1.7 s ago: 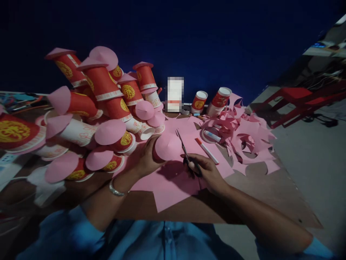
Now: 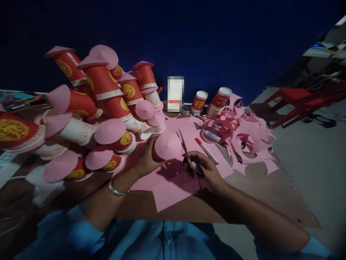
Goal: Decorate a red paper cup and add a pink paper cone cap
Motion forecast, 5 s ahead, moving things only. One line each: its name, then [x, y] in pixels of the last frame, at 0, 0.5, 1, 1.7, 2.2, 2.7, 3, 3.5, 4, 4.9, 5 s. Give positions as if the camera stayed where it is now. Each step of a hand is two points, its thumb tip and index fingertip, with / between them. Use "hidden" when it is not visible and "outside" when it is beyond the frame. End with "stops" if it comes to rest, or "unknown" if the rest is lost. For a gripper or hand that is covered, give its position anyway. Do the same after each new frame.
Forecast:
red paper cup with pink cone cap: [167, 147] [167, 147] [167, 148] [167, 148] [170, 150] [171, 153] [171, 153] [172, 153] [171, 154] [174, 153] [174, 152]
black-handled scissors: [188, 155] [187, 155] [187, 155] [188, 155] [199, 146] [208, 146] [208, 145] [211, 145] hidden hidden hidden
white marker with red cap: [207, 151] [207, 151] [207, 151] [207, 151] [207, 151] [207, 151] [207, 151] [207, 151] [205, 148] [196, 142] [196, 141]
left hand: [169, 157]/[161, 136] [169, 158]/[161, 137] [169, 158]/[161, 136] [169, 158]/[161, 135] [175, 160]/[168, 140] [175, 162]/[171, 144] [175, 163]/[169, 140] [174, 164]/[170, 139] [173, 166]/[168, 134] [169, 163]/[169, 136] [170, 163]/[169, 136]
right hand: [188, 163]/[185, 158] [188, 163]/[184, 158] [188, 163]/[184, 158] [188, 161]/[185, 157] [200, 154]/[199, 146] [214, 150]/[211, 138] [217, 151]/[213, 139] [216, 148]/[215, 147] [207, 150]/[202, 142] [198, 141]/[193, 138] [197, 141]/[193, 138]

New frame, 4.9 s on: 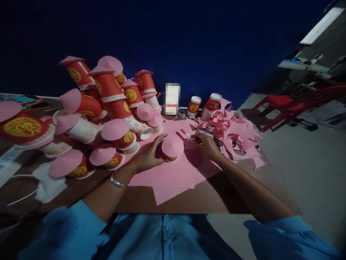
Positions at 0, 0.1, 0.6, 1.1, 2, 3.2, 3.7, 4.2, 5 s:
white marker with red cap: [191, 139] [191, 139] [189, 131] [190, 134] [174, 154] [186, 164] [189, 141] [188, 145] [186, 139]
left hand: [168, 160]/[167, 136] [168, 160]/[167, 136] [167, 155]/[164, 133] [158, 153]/[162, 134] [165, 158]/[160, 162] [174, 174]/[165, 178] [164, 146]/[156, 137] [171, 156]/[165, 138] [162, 143]/[165, 131]
right hand: [193, 141]/[189, 138] [193, 140]/[189, 138] [190, 134]/[188, 134] [192, 135]/[191, 135] [184, 158]/[179, 156] [187, 171]/[181, 167] [194, 145]/[188, 143] [183, 140]/[180, 134] [167, 159]/[171, 128]

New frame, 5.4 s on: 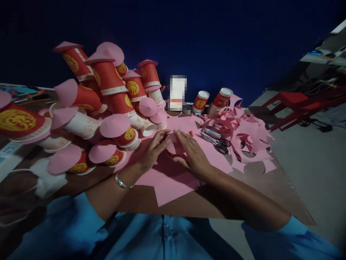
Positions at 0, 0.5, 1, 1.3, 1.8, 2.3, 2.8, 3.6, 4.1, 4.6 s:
red paper cup with pink cone cap: [174, 146] [172, 150] [172, 150] [172, 150] [171, 150] [172, 150] stops
left hand: [169, 140]/[170, 133] [169, 145]/[168, 136] [171, 150]/[166, 134] [173, 152]/[169, 137] [173, 154]/[171, 138] [174, 153]/[173, 140] [173, 153]/[172, 141] [168, 144]/[166, 135] stops
right hand: [171, 160]/[177, 131] [172, 157]/[176, 132] [176, 155]/[182, 131] [175, 154]/[184, 131] stops

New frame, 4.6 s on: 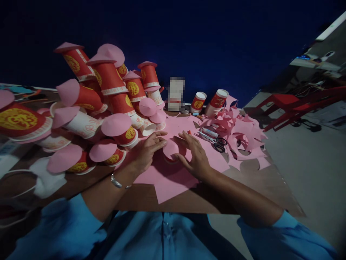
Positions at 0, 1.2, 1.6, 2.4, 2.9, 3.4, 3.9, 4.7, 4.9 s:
red paper cup with pink cone cap: [171, 151] [175, 150] [174, 152] [124, 101] [105, 113] stops
left hand: [168, 141]/[166, 134] [162, 145]/[164, 137] [163, 147]/[165, 139] [167, 142]/[167, 140] [167, 145]/[165, 145] unknown
right hand: [175, 154]/[184, 130] [190, 150]/[182, 133] [175, 163]/[175, 143] [119, 120]/[131, 100] [102, 126]/[114, 107] [155, 136]/[154, 122] [219, 131]/[216, 129] [202, 106]/[200, 102] [199, 96]/[196, 93]

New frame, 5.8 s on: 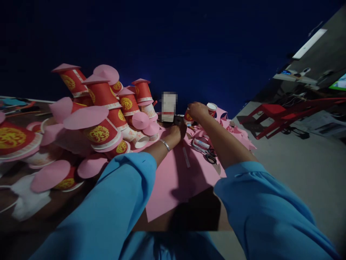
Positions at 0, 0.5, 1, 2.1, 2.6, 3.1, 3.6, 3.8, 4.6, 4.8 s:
white marker with red cap: [186, 157] [186, 157] [185, 156] [190, 151] [195, 152] stops
pink paper sheet: [176, 154] [176, 154] [176, 154] [169, 150] [170, 152] [168, 144] [165, 153] [163, 154] stops
left hand: [190, 132]/[188, 126] [172, 147]/[177, 146] [156, 173]/[159, 168] [147, 167]/[151, 170] [153, 167]/[153, 169] [150, 167]/[154, 168] [149, 177]/[147, 167] [136, 180]/[137, 171] [132, 176]/[132, 165] [132, 177]/[133, 167]
right hand: [188, 109]/[189, 108] [186, 142]/[181, 139] [190, 159]/[186, 158] [193, 164]/[191, 163] unknown

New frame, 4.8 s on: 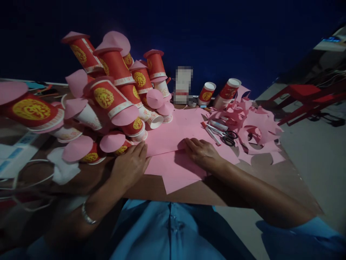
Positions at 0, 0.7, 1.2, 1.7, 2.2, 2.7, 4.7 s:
pink paper sheet: [178, 132] [180, 146] [181, 146] [180, 146] [181, 142] [181, 143] [228, 142]
left hand: [148, 155]/[148, 146] [159, 169]/[162, 163] [160, 169]/[160, 160] [165, 174]/[165, 166] [158, 169]/[161, 166] [155, 167]/[164, 161] [155, 142]/[165, 147]
right hand: [189, 147]/[186, 147] [190, 178]/[186, 168] [190, 173]/[186, 168] [202, 192]/[193, 183] [194, 186]/[185, 174] [205, 187]/[197, 179] [191, 185]/[185, 177]

